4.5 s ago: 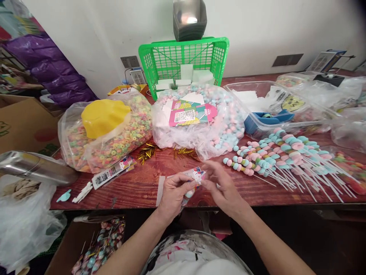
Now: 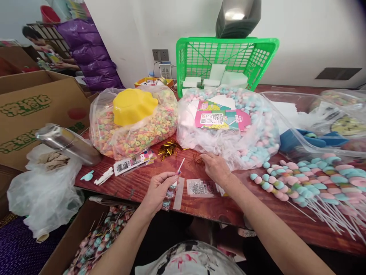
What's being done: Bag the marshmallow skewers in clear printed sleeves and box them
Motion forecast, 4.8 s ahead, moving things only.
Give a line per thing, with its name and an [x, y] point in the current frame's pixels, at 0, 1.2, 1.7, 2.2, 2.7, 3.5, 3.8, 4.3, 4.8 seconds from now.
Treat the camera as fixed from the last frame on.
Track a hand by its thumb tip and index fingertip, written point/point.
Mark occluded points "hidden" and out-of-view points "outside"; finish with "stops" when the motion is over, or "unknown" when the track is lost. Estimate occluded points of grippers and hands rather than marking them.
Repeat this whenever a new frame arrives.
marshmallow skewer in printed sleeve: [169, 196] [207, 210] [212, 214] [205, 217] [207, 213] [217, 217] [216, 217] [218, 218] [211, 258]
gold twist tie: hidden [228, 202] [224, 198] [221, 200] [236, 199] [221, 199] [224, 204] [221, 203] [236, 246]
left hand: [179, 177]/[179, 178] [221, 194]/[221, 191] [223, 196]/[222, 195] [212, 189]/[212, 192] [222, 197]/[219, 195] [227, 205]/[231, 210] [225, 203]/[226, 213] [227, 208]/[225, 216] [240, 266]/[233, 259]
right hand: [206, 162]/[199, 161] [237, 196]/[237, 194] [232, 197]/[226, 199] [238, 213]/[219, 206] [245, 209]/[237, 208] [232, 207]/[225, 194] [231, 212]/[230, 213] [228, 212]/[228, 220] [255, 267]/[239, 270]

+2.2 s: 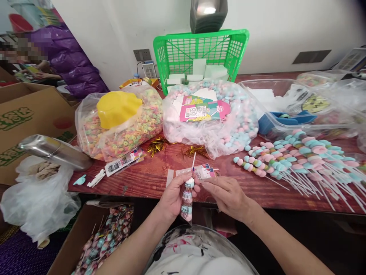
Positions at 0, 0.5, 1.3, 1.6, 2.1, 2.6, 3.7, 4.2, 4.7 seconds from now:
marshmallow skewer in printed sleeve: [188, 199] [189, 194] [198, 197] [197, 197] [200, 198] [190, 228] [211, 164] [194, 184] hidden
gold twist tie: [200, 182] [213, 179] [201, 181] [205, 186] [203, 185] [211, 216] [207, 182] hidden hidden
left hand: [193, 174]/[194, 177] [200, 179]/[200, 178] [206, 185]/[210, 189] [205, 184]/[206, 192] [207, 188]/[206, 195] [212, 229]/[210, 227] [210, 173]/[211, 177] [197, 190]/[205, 181] [160, 207]/[163, 209]
right hand: [215, 190]/[198, 187] [221, 186]/[213, 186] [210, 187]/[203, 176] [210, 191]/[210, 192] [208, 191]/[210, 198] [225, 229]/[213, 234] [212, 179]/[215, 188] [199, 186]/[201, 194] [265, 176]/[258, 178]

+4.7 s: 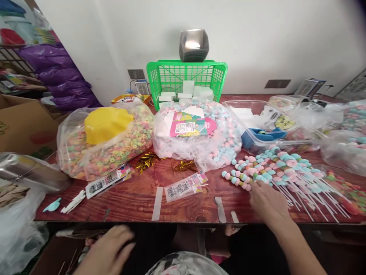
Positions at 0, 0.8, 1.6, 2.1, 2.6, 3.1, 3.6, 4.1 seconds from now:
pastel marshmallow skewer: [237, 181] [228, 183] [233, 190] [238, 196] [238, 193] [237, 195] [219, 194] [213, 197]
clear printed sleeve: [185, 186] [185, 186] [182, 190] [182, 187] [180, 189] [183, 190] [183, 189] [178, 191]
left hand: [147, 233]/[150, 235] [185, 192]/[189, 193] [182, 193]/[183, 198] [181, 190]/[183, 195] [179, 193]/[180, 198] [184, 194]/[184, 199] [181, 195]/[182, 199] [183, 196]/[179, 198]
right hand: [251, 190]/[245, 192] [253, 194]/[245, 189] [247, 182]/[245, 187] [261, 196]/[254, 201] [266, 196]/[260, 201] [260, 203]/[255, 201] [239, 200]/[236, 200] [234, 205]/[230, 205]

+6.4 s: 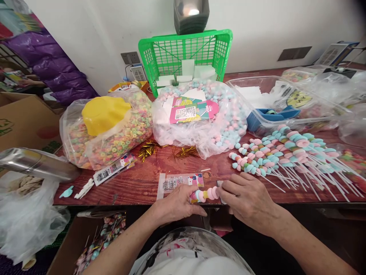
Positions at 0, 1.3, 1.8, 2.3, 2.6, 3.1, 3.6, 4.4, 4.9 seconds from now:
pastel marshmallow skewer: [202, 196] [200, 202] [193, 194] [194, 191] [198, 197] [195, 213] [173, 232] [156, 210] [147, 200]
clear printed sleeve: [193, 198] [200, 202] [193, 194] [194, 193] [198, 199] [194, 216] [171, 232] [155, 213] [146, 203]
left hand: [208, 217]/[205, 199] [209, 190]/[205, 195] [197, 177]/[198, 183] [194, 182]/[199, 176] [197, 186]/[204, 192] [202, 191]/[201, 201] [200, 218]/[193, 227] [173, 202]/[171, 213] [154, 179]/[157, 185]
right hand: [226, 194]/[221, 197] [220, 190]/[215, 198] [199, 191]/[196, 188] [200, 184]/[194, 181] [202, 185]/[197, 181] [209, 182]/[207, 182] [201, 213]/[195, 219] [180, 190]/[181, 199] [179, 151]/[175, 153]

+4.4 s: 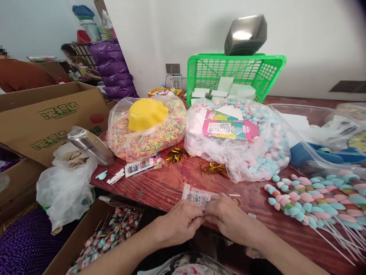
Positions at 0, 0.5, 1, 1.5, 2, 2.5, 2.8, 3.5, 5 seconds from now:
pastel marshmallow skewer: [187, 223] [178, 207] [188, 205] [177, 200] [191, 208] [205, 215] [207, 216] [208, 212] hidden
clear printed sleeve: [186, 225] [177, 211] [187, 208] [177, 203] [190, 210] [204, 217] [206, 219] [208, 213] hidden
gold twist tie: hidden [205, 166] [213, 165] [220, 182] [220, 186] [217, 205] [219, 204] [219, 203] hidden
left hand: [204, 220]/[200, 231] [188, 188]/[188, 195] [193, 183]/[192, 188] [184, 182]/[183, 184] [204, 187]/[203, 193] [219, 201]/[221, 200] [221, 202]/[222, 208] [219, 198]/[221, 204] [244, 209]/[249, 208]
right hand: [211, 208]/[211, 218] [211, 165]/[207, 166] [218, 162]/[215, 159] [224, 183]/[223, 185] [222, 188]/[218, 190] [220, 202]/[207, 197] [223, 201]/[212, 195] [224, 204]/[220, 201] [247, 210]/[238, 211]

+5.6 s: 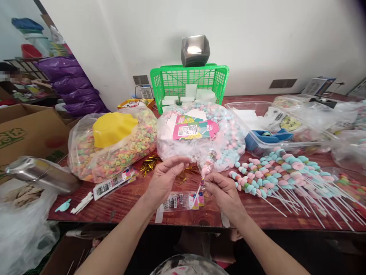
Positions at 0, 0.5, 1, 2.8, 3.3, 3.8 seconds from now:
pastel marshmallow skewer: [208, 165] [139, 222] hidden hidden hidden hidden
clear printed sleeve: [208, 165] [140, 218] hidden hidden hidden hidden
gold twist tie: [203, 187] [132, 257] hidden hidden hidden hidden
left hand: [188, 172]/[191, 166] [131, 249]/[135, 202] [159, 221]/[165, 209] [180, 198]/[180, 204] [181, 201]/[177, 204] [181, 201]/[177, 203]
right hand: [202, 186]/[205, 195] [155, 255]/[143, 249] [213, 206]/[206, 204] unknown

